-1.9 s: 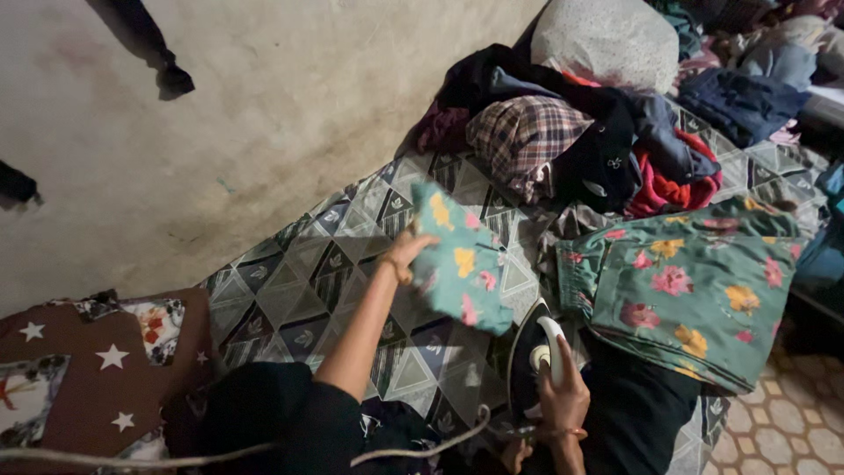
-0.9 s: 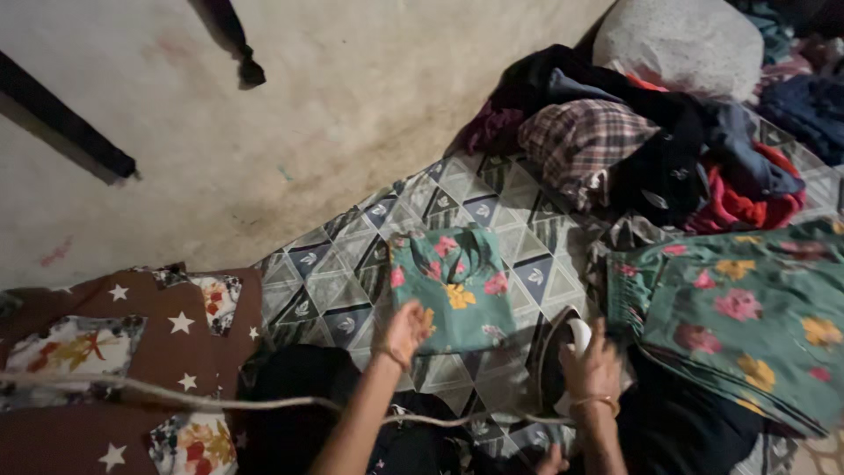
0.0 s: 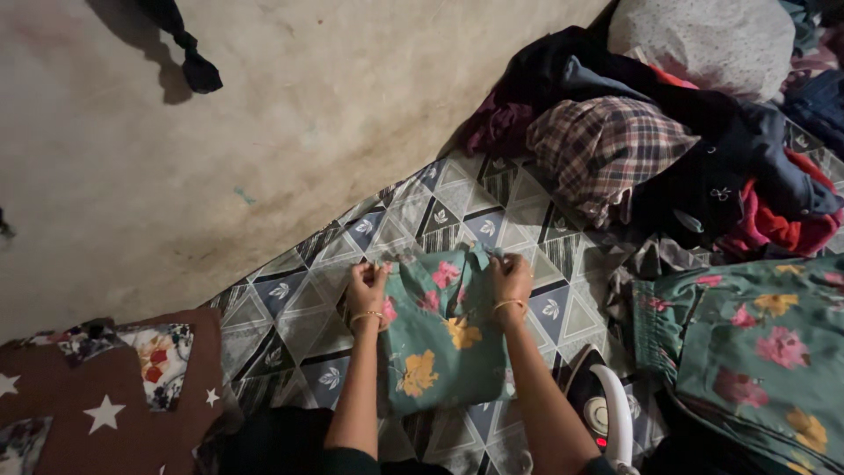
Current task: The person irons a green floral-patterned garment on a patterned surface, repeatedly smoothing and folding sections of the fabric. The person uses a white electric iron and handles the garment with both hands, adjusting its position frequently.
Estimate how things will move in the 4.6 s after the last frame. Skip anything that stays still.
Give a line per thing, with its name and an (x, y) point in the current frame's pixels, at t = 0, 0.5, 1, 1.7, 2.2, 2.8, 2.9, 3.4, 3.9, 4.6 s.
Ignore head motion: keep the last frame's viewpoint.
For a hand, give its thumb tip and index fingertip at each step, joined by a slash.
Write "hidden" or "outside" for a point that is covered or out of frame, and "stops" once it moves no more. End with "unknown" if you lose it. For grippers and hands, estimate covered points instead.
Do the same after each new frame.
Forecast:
white and black electric iron: (600, 406) (600, 406) (600, 406) (507, 335) (505, 347) (493, 315) (484, 290) (512, 366) (509, 310) (420, 357)
left hand: (386, 268)/(371, 268) (391, 258)/(371, 246) (432, 303)/(402, 270) (449, 301)/(445, 292) (489, 255)/(476, 253) (468, 260)/(457, 244) (457, 275)/(445, 258) (389, 315)/(379, 294) (404, 309)/(391, 295) (362, 292)/(346, 279)
right hand: (495, 258)/(508, 256) (499, 262)/(512, 249) (540, 354)/(559, 330) (512, 329)/(520, 295) (512, 344)/(525, 311) (498, 303)/(505, 273) (492, 281)/(497, 252) (516, 361)/(524, 327) (514, 298)/(522, 266) (413, 352)/(414, 317)

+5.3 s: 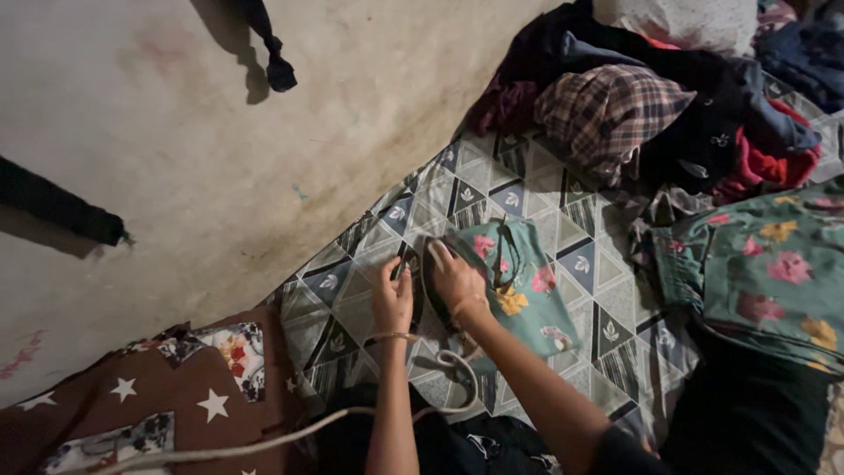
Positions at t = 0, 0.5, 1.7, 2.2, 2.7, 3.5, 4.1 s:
green floral top: (505, 292) (505, 292) (505, 292) (505, 292) (505, 292) (599, 325) (810, 292)
white and black electric iron: (448, 284) (498, 325) (598, 392) (403, 291) (325, 268) (333, 263) (333, 263)
left hand: (408, 270)/(397, 260) (417, 270)/(409, 261) (500, 313)/(487, 308) (423, 300)/(404, 282) (352, 269)/(333, 256) (548, 316)/(565, 302) (640, 231)/(641, 226)
right hand: (439, 264)/(434, 243) (498, 314)/(502, 284) (578, 363)/(583, 323) (510, 351)/(520, 316) (537, 337)/(517, 335) (668, 325)/(655, 312) outside

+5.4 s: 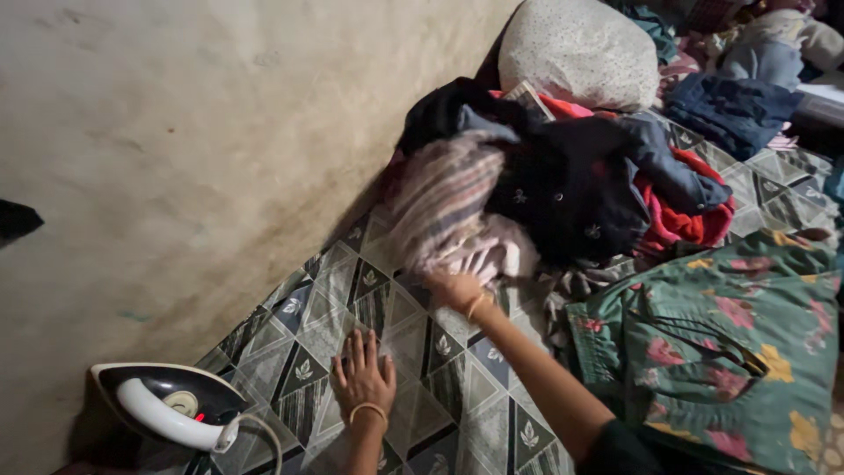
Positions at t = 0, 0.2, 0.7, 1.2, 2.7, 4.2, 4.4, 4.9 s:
plaid cloth: (442, 198) (557, 129) stops
black garment with white bow motifs: (570, 191) (570, 191) (509, 201) (412, 247) (421, 287) (458, 186) stops
pale pink garment: (491, 253) (482, 263) (555, 192) stops
plain dark navy garment: hidden hidden hidden (425, 309) (516, 451) (483, 469) (451, 468) outside
left hand: (388, 359)/(369, 332) (388, 362)/(369, 336) (385, 356)/(367, 332) (384, 353)/(366, 330) (387, 335)/(361, 322) (450, 293)/(432, 269) (449, 367)/(432, 335) (467, 449)/(458, 436)
right hand: (444, 293)/(439, 279) (454, 293)/(446, 280) (489, 239)/(496, 229) (398, 346)/(387, 319) (593, 372)/(573, 363) (448, 437)/(448, 436) (446, 430)/(445, 427) (518, 465)/(521, 449)

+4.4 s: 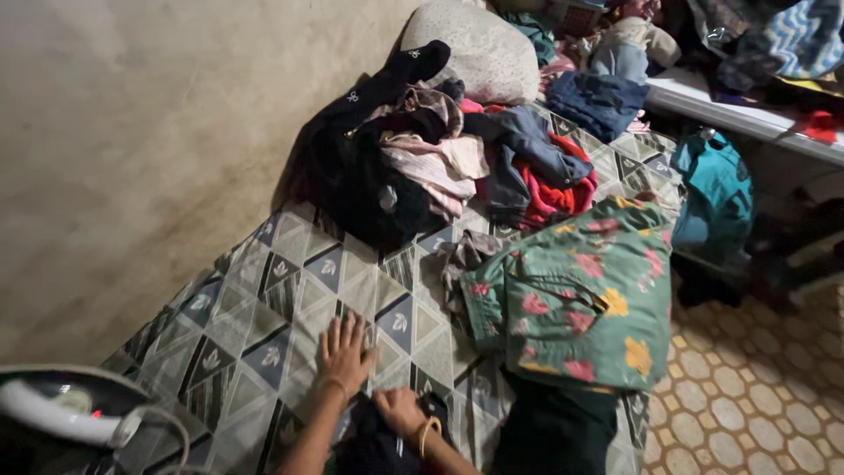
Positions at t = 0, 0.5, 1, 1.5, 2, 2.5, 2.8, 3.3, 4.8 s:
plain dark navy garment: (385, 435) (411, 464) (382, 398) (434, 467) (451, 433) outside outside (409, 470) (425, 430)
left hand: (376, 342)/(360, 315) (387, 407)/(382, 399) outside/(317, 432) outside/(324, 462) (400, 429)/(395, 392) (379, 436)/(368, 409) (362, 436)/(354, 402) (335, 440)/(330, 395) (355, 418)/(336, 385)
right hand: (379, 402)/(379, 400) (431, 412)/(434, 398) (434, 356)/(427, 347) (479, 364)/(469, 366) (502, 351)/(487, 345) (425, 406)/(425, 384) (370, 462)/(380, 409) (428, 418)/(423, 382) (472, 373)/(471, 334)

